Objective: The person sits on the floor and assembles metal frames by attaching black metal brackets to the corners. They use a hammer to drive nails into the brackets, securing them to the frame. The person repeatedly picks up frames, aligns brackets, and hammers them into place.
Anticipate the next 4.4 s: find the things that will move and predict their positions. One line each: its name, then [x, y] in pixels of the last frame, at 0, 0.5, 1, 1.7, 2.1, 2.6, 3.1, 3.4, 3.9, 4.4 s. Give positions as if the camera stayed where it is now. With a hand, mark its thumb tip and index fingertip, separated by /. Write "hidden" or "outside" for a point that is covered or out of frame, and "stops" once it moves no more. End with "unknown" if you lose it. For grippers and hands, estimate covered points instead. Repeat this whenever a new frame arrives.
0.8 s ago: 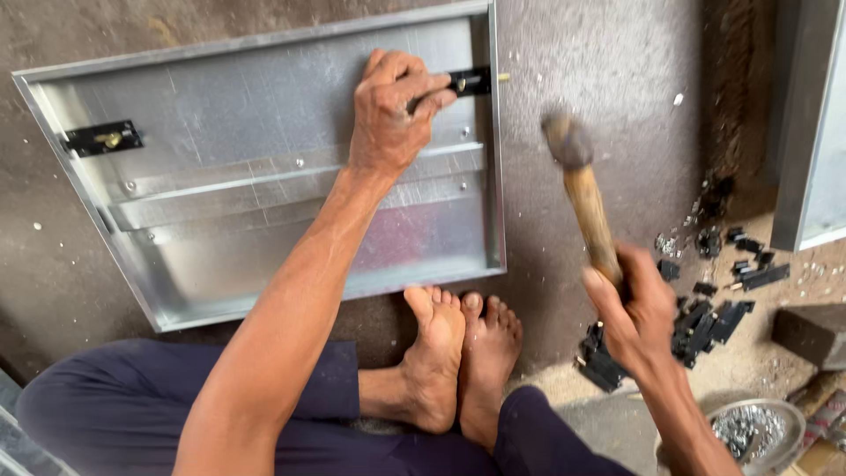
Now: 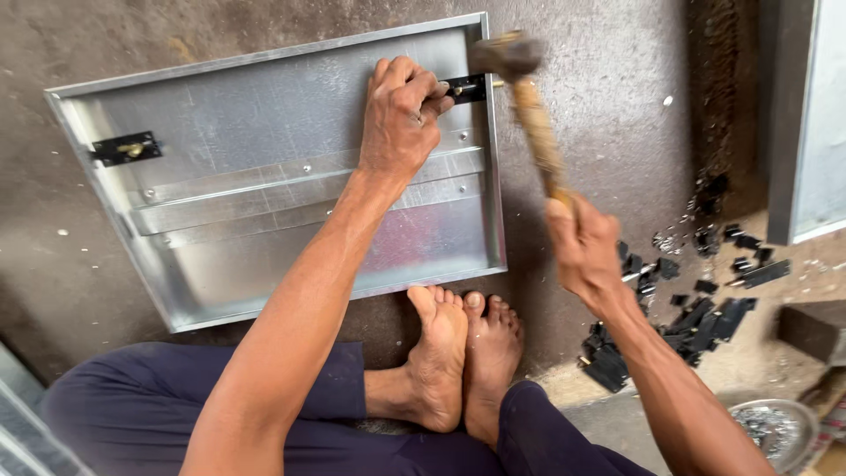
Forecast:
wooden-handled hammer: [535, 130] [799, 156] [646, 175] [573, 114] [595, 109] [605, 157] [607, 176] [609, 151] outside [765, 228]
thin steel punch rod: hidden [644, 250] [488, 32] [487, 49] [493, 74] [610, 123] stops
thick steel cylinder punch: hidden hidden hidden hidden hidden hidden hidden [469, 42] [500, 44] [510, 32]
left hand: [448, 94]/[442, 90] [600, 269]/[607, 264] [494, 27]/[501, 9] [475, 51]/[488, 30] [479, 63]/[488, 42] [589, 34]/outside outside [488, 52]/[506, 27] [483, 58]/[504, 37] [494, 49]/[507, 26]
right hand: [552, 198]/[556, 219] [745, 256]/[712, 277] [637, 255]/[623, 276] [593, 204]/[598, 224] [609, 218]/[616, 240] [616, 221]/[612, 241] [615, 233]/[611, 255] [614, 223]/[609, 258] [717, 262]/[681, 234] [716, 232]/[667, 213]

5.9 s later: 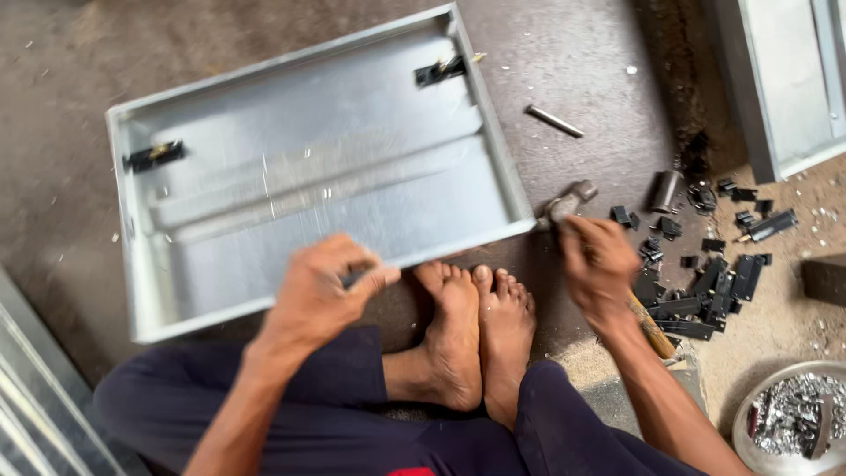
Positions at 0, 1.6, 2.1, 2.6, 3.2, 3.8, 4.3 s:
wooden-handled hammer: [605, 264] [509, 141] [523, 134] [560, 126] [538, 140] [563, 106] [739, 146]
right hand: [566, 223]/[567, 216] [521, 203]/[525, 230] [528, 204]/[533, 231] [537, 204]/[533, 225] [524, 210]/[523, 229] [544, 210]/[546, 231] [528, 214]/[519, 217]

